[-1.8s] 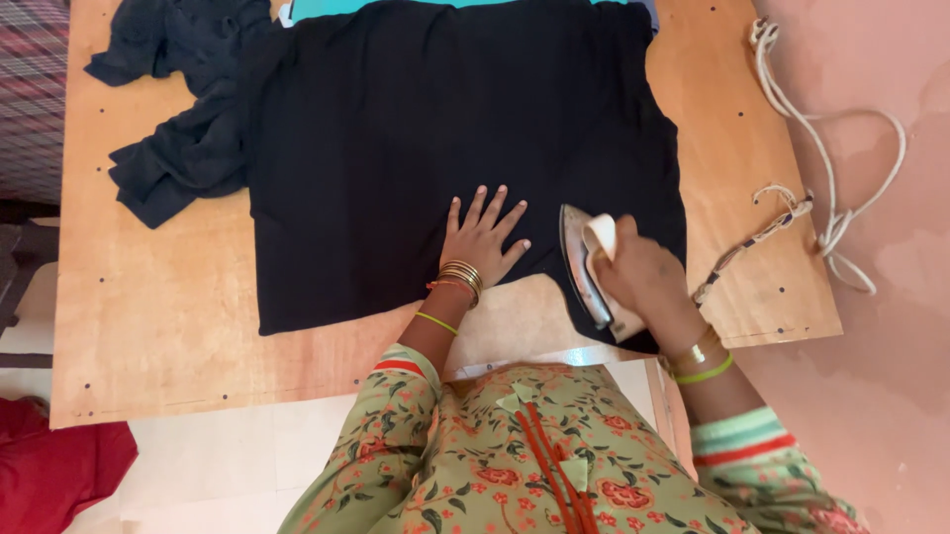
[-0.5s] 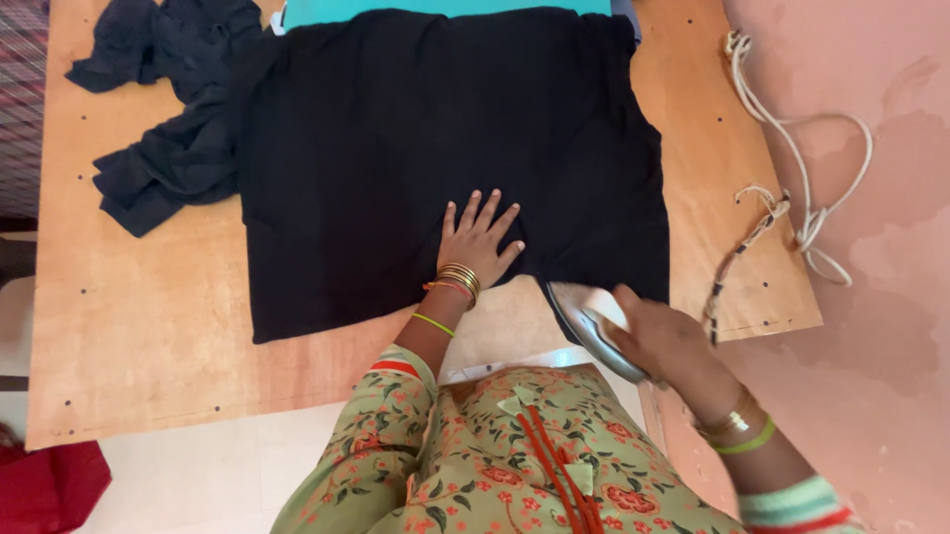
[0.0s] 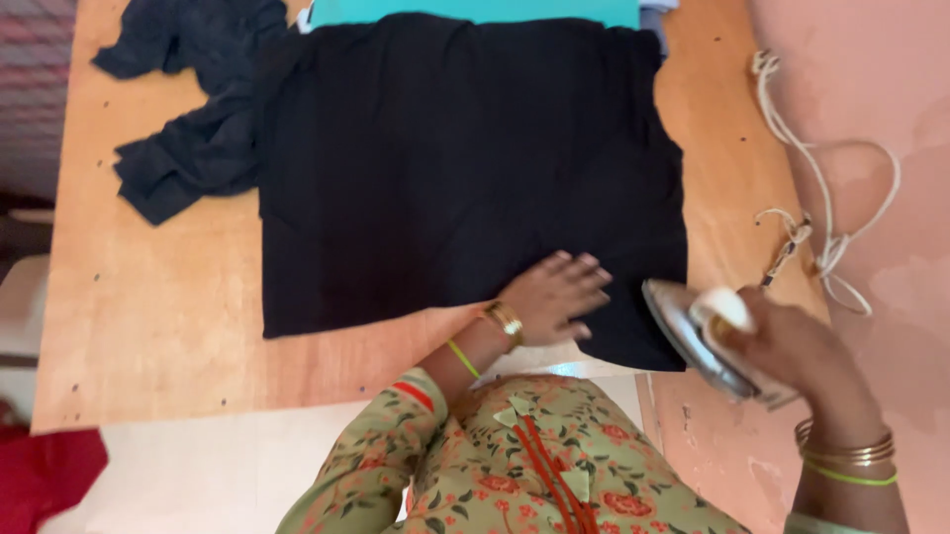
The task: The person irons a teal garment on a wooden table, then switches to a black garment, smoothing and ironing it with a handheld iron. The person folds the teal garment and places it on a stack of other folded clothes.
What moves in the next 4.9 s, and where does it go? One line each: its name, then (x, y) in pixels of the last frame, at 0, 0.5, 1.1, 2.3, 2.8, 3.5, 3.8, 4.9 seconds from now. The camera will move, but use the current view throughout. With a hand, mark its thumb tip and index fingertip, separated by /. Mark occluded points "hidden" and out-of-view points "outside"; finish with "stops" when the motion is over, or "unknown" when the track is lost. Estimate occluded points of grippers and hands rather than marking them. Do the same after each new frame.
silver iron with white handle and cord: (712, 340) (575, 240) (543, 218) (467, 280) (551, 274) (463, 287) (402, 293) (552, 230)
left hand: (582, 331)/(597, 294) (602, 385)/(630, 350) (607, 365)/(619, 343) (402, 275)/(384, 236) (353, 285)/(337, 245) (333, 291)/(312, 254) (323, 290)/(314, 256) (315, 293)/(302, 257)
right hand: (713, 326)/(734, 311) (576, 223)/(586, 208) (545, 206)/(544, 190) (473, 279)/(464, 258) (558, 274)/(562, 258) (468, 289)/(461, 273) (408, 303)/(394, 282) (561, 225)/(570, 208)

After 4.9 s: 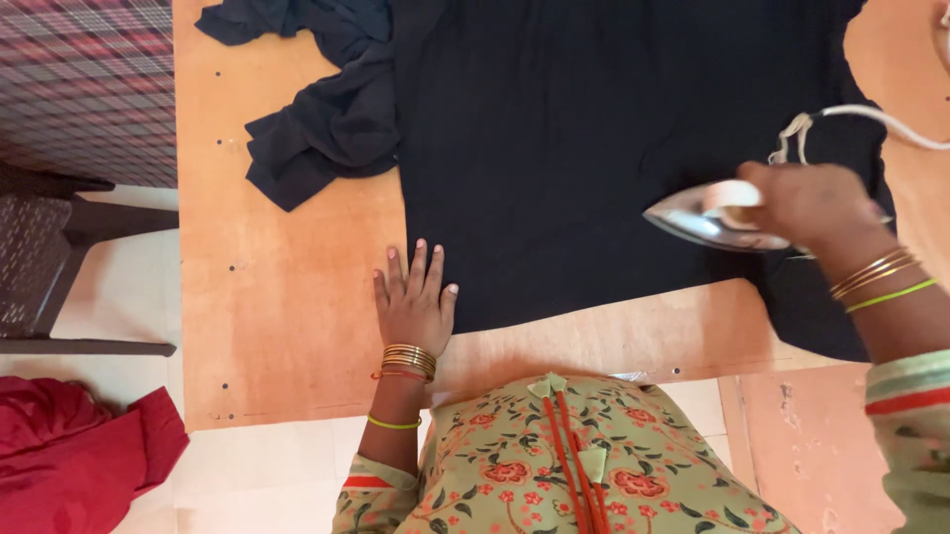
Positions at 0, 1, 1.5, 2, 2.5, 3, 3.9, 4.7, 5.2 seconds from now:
silver iron with white handle and cord: (721, 217) (507, 267) (734, 194) (716, 185) (591, 203) (508, 208) (684, 239) (665, 118) (668, 209)
left hand: (453, 286)/(437, 248) (451, 284)/(427, 244) (461, 286)/(434, 249) (519, 192)/(502, 155) (471, 160)/(471, 129) (449, 139)/(456, 125) (590, 198)/(572, 155) (608, 250)/(591, 195) (613, 250)/(596, 193)
right hand: (737, 211)/(746, 191) (499, 258)/(497, 249) (735, 177)/(757, 163) (719, 171)/(739, 156) (591, 193)/(596, 180) (509, 191)/(506, 182) (684, 200)/(721, 212) (667, 62)/(690, 77) (665, 158)/(695, 158)

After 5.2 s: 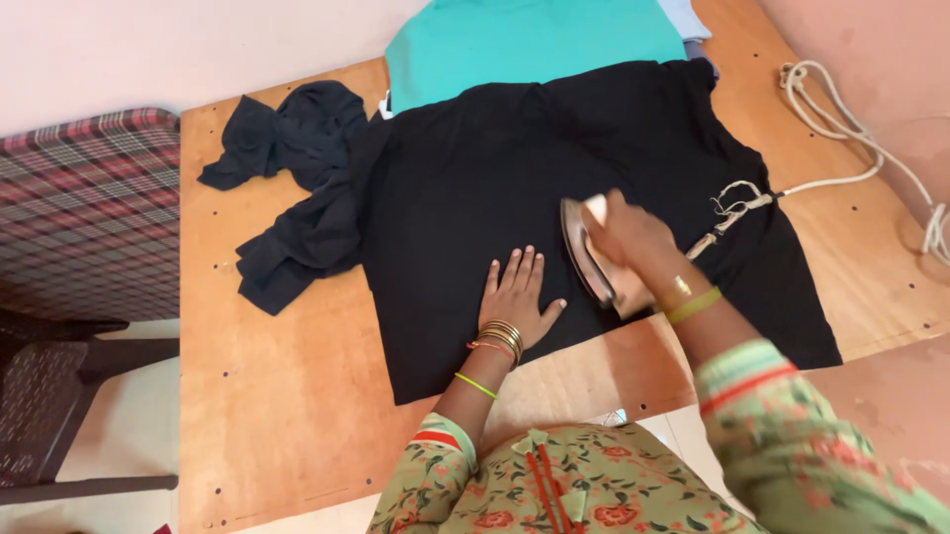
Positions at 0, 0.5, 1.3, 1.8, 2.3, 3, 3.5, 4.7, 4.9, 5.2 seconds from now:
silver iron with white handle and cord: (601, 257) (609, 302) (555, 183) (574, 298) (547, 290) (498, 199) (540, 313) (460, 204) (473, 248) (523, 317)
left hand: (561, 301)/(536, 252) (561, 301)/(535, 251) (561, 297)/(529, 250) (536, 273)/(510, 242) (516, 277)/(503, 245) (519, 270)/(496, 244) (470, 266)/(456, 246) (446, 272)/(411, 253) (441, 269)/(407, 251) (422, 270)/(404, 259)
right hand: (585, 214)/(615, 209) (601, 269)/(628, 270) (541, 148)/(566, 146) (570, 276)/(586, 260) (549, 271)/(562, 254) (478, 167)/(500, 163) (539, 296)/(548, 275) (449, 182)/(456, 167) (465, 232)/(467, 212) (521, 302)/(524, 281)

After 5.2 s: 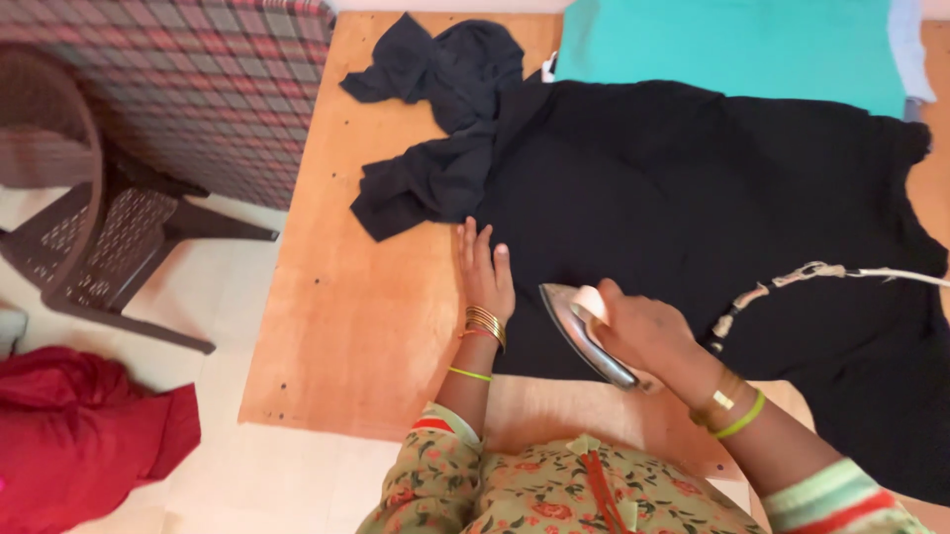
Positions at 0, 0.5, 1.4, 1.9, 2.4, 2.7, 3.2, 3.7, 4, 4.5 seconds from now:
silver iron with white handle and cord: (594, 335) (600, 336) (537, 205) (594, 325) (832, 383) outside outside outside stops
black T-shirt: (710, 240) (710, 240) (710, 240) (710, 240) (710, 240) (710, 240) (710, 240) (710, 240) (710, 240) (706, 279)
left hand: (506, 248)/(490, 228) (500, 292)/(479, 282) (484, 294)/(471, 284) (478, 288)/(461, 270) (476, 286)/(459, 268) (464, 294)/(444, 280) (513, 329)/(493, 318) (550, 339)/(523, 314) (562, 396)/(553, 366) (535, 404)/(540, 401)
right hand: (598, 320)/(609, 300) (602, 320)/(617, 300) (529, 176)/(541, 166) (600, 307)/(611, 292) (854, 359)/(872, 349) outside outside outside (846, 472)/(873, 450) (860, 482)/(858, 466)

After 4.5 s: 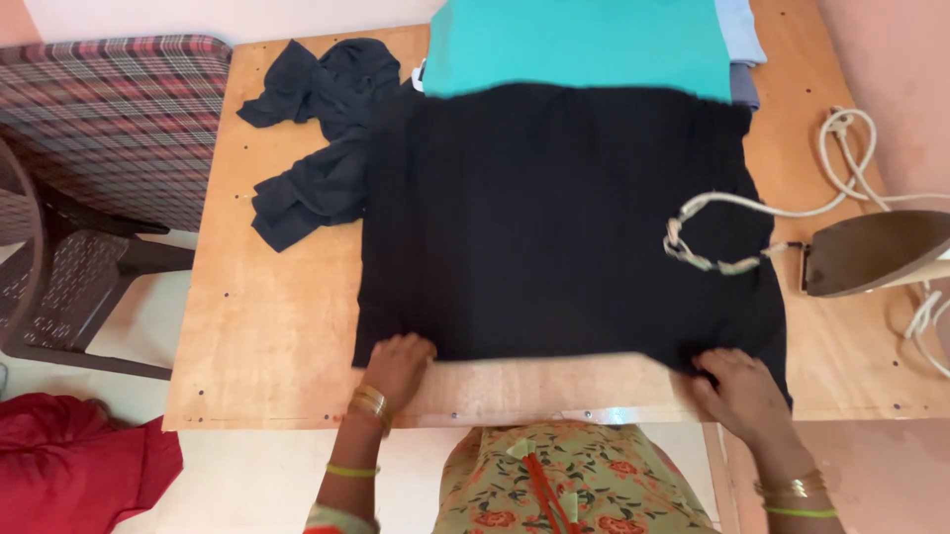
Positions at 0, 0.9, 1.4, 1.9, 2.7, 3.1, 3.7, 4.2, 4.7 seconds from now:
black T-shirt: (564, 230) (547, 295) (547, 289) (540, 312) (523, 319) (528, 319) (532, 271) stops
left hand: (425, 362)/(431, 358) (440, 336)/(411, 300) (446, 288)/(415, 258) (434, 316)/(406, 293) (455, 305)/(444, 292) (422, 227)/(406, 202) (385, 192)/(372, 188) (368, 200)/(364, 186) (337, 177)/(317, 171)
right hand: (698, 380)/(699, 368) (612, 357)/(637, 312) (602, 303)/(631, 258) (649, 262)/(657, 259) (614, 353)/(623, 353) (623, 265)/(632, 253) (673, 87)/(700, 29) (695, 198)/(706, 203) (710, 207)/(730, 208)

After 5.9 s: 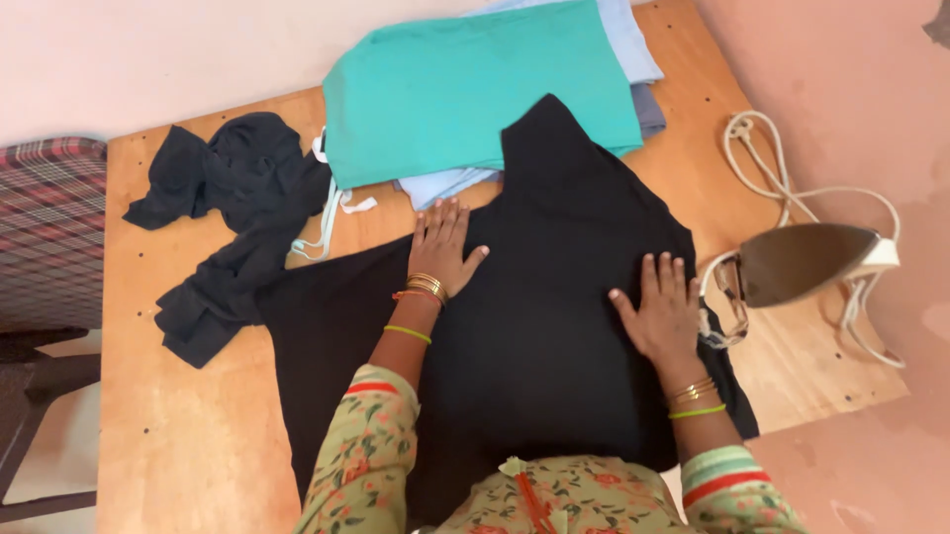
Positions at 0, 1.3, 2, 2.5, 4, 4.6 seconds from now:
silver iron with white handle and cord: (810, 263) (796, 251) (947, 216) (653, 334) (618, 386) (576, 263)
left hand: (487, 250)/(464, 208) (571, 411)/(554, 355) (570, 407)/(552, 353) (569, 399)/(549, 351) (569, 387)/(550, 335) (565, 387)/(541, 330)
right hand: (614, 294)/(653, 257) (849, 271)/(876, 240) outside (662, 310)/(690, 304) (615, 360)/(641, 353) (568, 221)/(592, 220)

